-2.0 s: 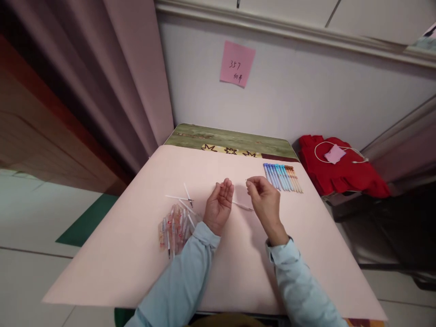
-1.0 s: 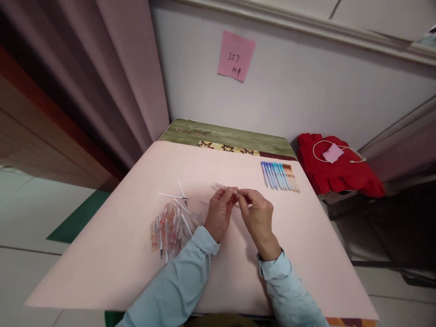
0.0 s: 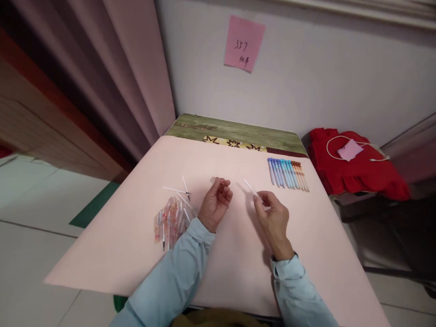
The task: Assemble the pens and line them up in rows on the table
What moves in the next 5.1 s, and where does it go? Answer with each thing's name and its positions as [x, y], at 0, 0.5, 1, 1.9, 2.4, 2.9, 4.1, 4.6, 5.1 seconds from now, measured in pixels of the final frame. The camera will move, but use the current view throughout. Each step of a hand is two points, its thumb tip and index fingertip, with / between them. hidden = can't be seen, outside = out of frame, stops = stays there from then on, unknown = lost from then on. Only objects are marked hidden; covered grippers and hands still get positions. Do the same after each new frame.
translucent pen grip section: [258, 195] [256, 202] [258, 203] [250, 198] [252, 200] [249, 197] [248, 200] stops
left hand: [219, 179]/[221, 181] [232, 182]/[233, 185] [241, 188]/[240, 190] [244, 190]/[243, 189] [245, 191]/[246, 189] [241, 188]/[241, 187] [243, 190]/[243, 191] stops
right hand: [256, 198]/[256, 196] [253, 202]/[250, 197] [254, 201]/[252, 198] [254, 198]/[249, 202] [259, 196]/[255, 200] [252, 199]/[250, 204] [255, 195]/[244, 209] [252, 197]/[243, 211] [251, 198]/[241, 214]

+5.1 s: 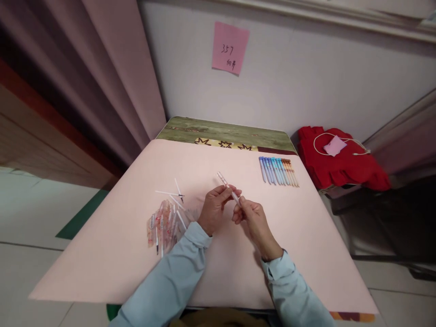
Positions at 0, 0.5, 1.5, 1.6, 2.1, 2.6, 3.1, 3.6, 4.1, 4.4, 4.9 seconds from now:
pink patterned pen barrel: [223, 180] [227, 181] [227, 181] [229, 182] [296, 196] [292, 196] stops
translucent pen grip section: [236, 199] [237, 199] [234, 201] [236, 200] [300, 210] [295, 210] [295, 212] stops
translucent pen grip section: hidden hidden hidden hidden [207, 201] [207, 201] [207, 201] [202, 202] [209, 199] [220, 198] [228, 199]
white pen refill: [169, 193] [169, 193] [169, 193] [169, 193] [169, 193] [169, 193] [169, 193] [169, 193] [172, 196] [169, 191] [205, 199]
left hand: [232, 188]/[234, 190] [236, 191]/[238, 192] [236, 191]/[231, 196] [236, 190]/[233, 195] [247, 206]/[246, 209] [260, 253]/[263, 256] [234, 246]/[237, 250] [177, 237]/[178, 237] [159, 197]/[167, 195] [158, 195]/[162, 194] [192, 202]/[196, 202]
right hand: [242, 196]/[234, 212] [237, 199]/[235, 206] [231, 203]/[232, 204] [236, 204]/[237, 204] [302, 211]/[302, 213] [300, 210]/[301, 212] [296, 211]/[293, 206] [205, 202]/[204, 204] [216, 203]/[216, 204] [225, 203]/[225, 200] [237, 201]/[233, 200]

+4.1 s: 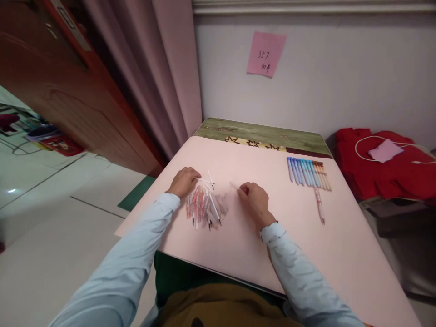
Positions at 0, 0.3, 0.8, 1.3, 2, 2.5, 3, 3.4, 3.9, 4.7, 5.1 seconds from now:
translucent pen grip section: [236, 187] [246, 186] [254, 187] [252, 198] [249, 193] [249, 194] [242, 203] [251, 192] stops
white pen refill: [204, 181] [203, 176] [235, 183] [238, 187] [229, 183] [235, 187] [239, 193] [250, 181] stops
left hand: [196, 179]/[201, 179] [195, 177]/[198, 177] [225, 182]/[228, 184] [234, 183]/[234, 182] [222, 177]/[219, 179] [229, 179]/[226, 181] [244, 185]/[240, 183] [200, 183]/[199, 183] [181, 194]/[180, 196] [199, 212]/[186, 214] [200, 211]/[189, 216]
right hand: [242, 190]/[241, 192] [251, 189]/[250, 189] [262, 189]/[259, 188] [253, 202]/[252, 199] [258, 195]/[254, 193] [256, 196]/[251, 194] [247, 209]/[243, 210] [254, 198]/[251, 197] stops

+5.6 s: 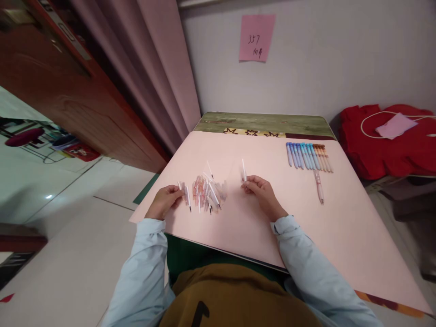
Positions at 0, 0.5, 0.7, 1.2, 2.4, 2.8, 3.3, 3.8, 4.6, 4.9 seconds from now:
translucent pen grip section: [245, 179] [243, 180] [240, 182] [239, 184] [260, 172] [263, 171] [264, 171] [262, 170] [260, 169] [258, 168]
white pen refill: [243, 168] [241, 169] [236, 172] [232, 174] [253, 164] [254, 163] [256, 164] hidden hidden hidden
pink patterned pen barrel: [181, 188] [180, 172] [196, 166] [219, 158] [240, 153] [244, 153] [243, 155] [247, 154] stops
left hand: [187, 193]/[179, 195] [187, 174]/[184, 176] [201, 166]/[200, 168] [223, 158]/[224, 159] [243, 151]/[244, 153] [248, 153]/[248, 154] [249, 155]/[249, 158] [252, 155]/[252, 159] stops
right hand: [246, 183]/[245, 183] [244, 184]/[243, 183] [243, 186]/[242, 184] [241, 188]/[238, 188] [264, 174]/[259, 175] [262, 170]/[262, 169] [260, 170]/[264, 170] [266, 168]/[260, 174] [264, 169]/[258, 177] [262, 169]/[258, 176]

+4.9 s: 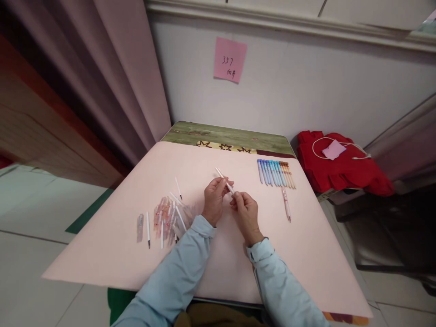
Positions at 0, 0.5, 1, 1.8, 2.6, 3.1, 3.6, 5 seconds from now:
left hand: [227, 179]/[228, 182] [228, 179]/[228, 181] [227, 179]/[229, 181] [229, 181]/[232, 181] [231, 183]/[232, 185] [231, 184]/[234, 188] [231, 184]/[232, 189] [230, 182]/[221, 175]

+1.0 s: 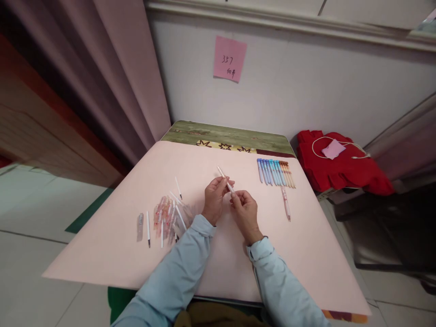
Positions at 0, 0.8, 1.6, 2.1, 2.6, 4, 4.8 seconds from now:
pink patterned pen barrel: [223, 174] [227, 172] [224, 175] [224, 177] [223, 177] [220, 177] [214, 182]
left hand: [227, 178]/[229, 180] [229, 180]/[231, 181] [230, 182]/[232, 184] [231, 183]/[234, 187] [230, 183]/[232, 188] [230, 181]/[221, 174] [218, 179]/[206, 176]

